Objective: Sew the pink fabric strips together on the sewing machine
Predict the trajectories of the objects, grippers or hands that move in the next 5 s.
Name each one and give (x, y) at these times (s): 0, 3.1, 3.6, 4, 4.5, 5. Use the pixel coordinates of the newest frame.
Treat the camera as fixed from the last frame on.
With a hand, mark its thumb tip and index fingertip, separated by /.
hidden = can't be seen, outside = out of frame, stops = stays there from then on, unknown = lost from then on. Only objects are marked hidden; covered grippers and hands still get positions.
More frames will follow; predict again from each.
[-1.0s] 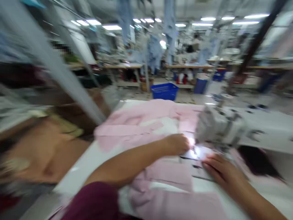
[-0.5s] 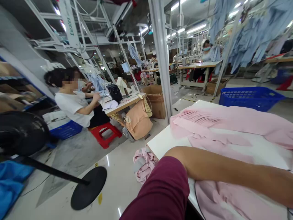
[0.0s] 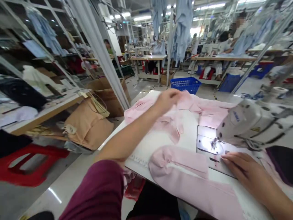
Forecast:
pink fabric strip: (173, 119) (169, 132) stops

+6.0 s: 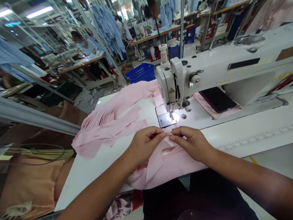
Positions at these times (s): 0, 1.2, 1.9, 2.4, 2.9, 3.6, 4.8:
pink fabric strip: (155, 159) (147, 152) (150, 144) (149, 142) (150, 141) (148, 148) (147, 149)
left hand: (166, 134)/(166, 137) (165, 124)/(168, 127) (168, 119)/(163, 118) (169, 117)/(164, 117) unknown
right hand: (170, 136)/(171, 140) (173, 128)/(171, 130) (175, 129)/(174, 125) (175, 129)/(174, 124) (176, 127)/(173, 122) (180, 126)/(176, 127) (185, 124)/(175, 125)

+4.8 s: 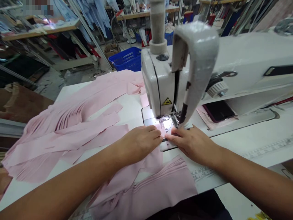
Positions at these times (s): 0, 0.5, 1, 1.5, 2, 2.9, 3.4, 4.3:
pink fabric strip: (125, 177) (123, 166) (123, 161) (123, 164) (67, 172) (110, 158) outside (92, 154)
left hand: (157, 139)/(160, 142) (156, 130)/(161, 133) (152, 122)/(152, 131) (152, 124)/(150, 132) outside (98, 161)/(103, 152) outside (150, 154)/(147, 151)
right hand: (178, 138)/(165, 137) (176, 133)/(163, 131) (172, 130)/(165, 131) (172, 132)/(166, 135) (174, 145)/(166, 144) (171, 150)/(164, 148) (170, 152)/(165, 150) (200, 210)/(178, 202)

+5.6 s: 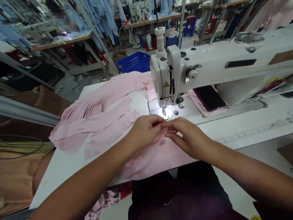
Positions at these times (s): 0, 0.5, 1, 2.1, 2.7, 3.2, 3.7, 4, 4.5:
pink fabric strip: (149, 154) (150, 152) (148, 152) (138, 148) (137, 144) (136, 143) (137, 147) (136, 150) (134, 149)
left hand: (164, 123)/(166, 125) (165, 129)/(168, 127) (163, 128)/(164, 130) (160, 119)/(161, 120) (160, 117)/(156, 115) unknown
right hand: (170, 134)/(164, 130) (167, 131)/(167, 114) (168, 129)/(168, 117) (167, 121)/(165, 112) (165, 127)/(168, 126) (165, 126)/(165, 121) (166, 125)/(164, 119) (169, 123)/(163, 121) (170, 124)/(166, 122)

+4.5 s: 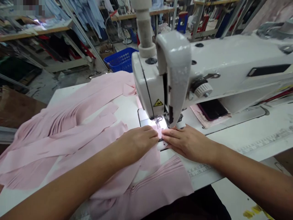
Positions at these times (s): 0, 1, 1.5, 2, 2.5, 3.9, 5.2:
pink fabric strip: (119, 180) (123, 160) (117, 160) (50, 139) (74, 154) stops
pink fabric strip: hidden hidden hidden hidden (131, 199) (142, 195) (140, 193)
left hand: (154, 139)/(157, 142) (150, 124)/(147, 132) (125, 128)/(127, 134) (19, 134)/(41, 137) (150, 151)/(147, 152) (161, 156)/(160, 156) (158, 152)/(155, 157)
right hand: (165, 143)/(160, 139) (164, 136)/(160, 132) (169, 146)/(165, 145) (187, 211)/(174, 199) (192, 199)/(185, 202) (167, 157)/(165, 143) (167, 156)/(164, 139)

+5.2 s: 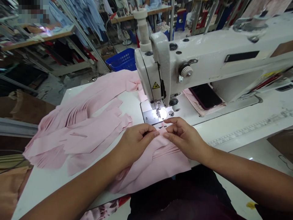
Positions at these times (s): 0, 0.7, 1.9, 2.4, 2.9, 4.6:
pink fabric strip: (144, 162) (132, 152) (131, 145) (128, 155) (126, 157) (131, 150)
left hand: (158, 132)/(156, 138) (155, 123)/(152, 127) unknown
right hand: (165, 135)/(163, 122) (163, 126)/(164, 133) (163, 126)/(159, 122) (167, 125)/(158, 124) (169, 122)/(159, 126) (170, 125)/(164, 123)

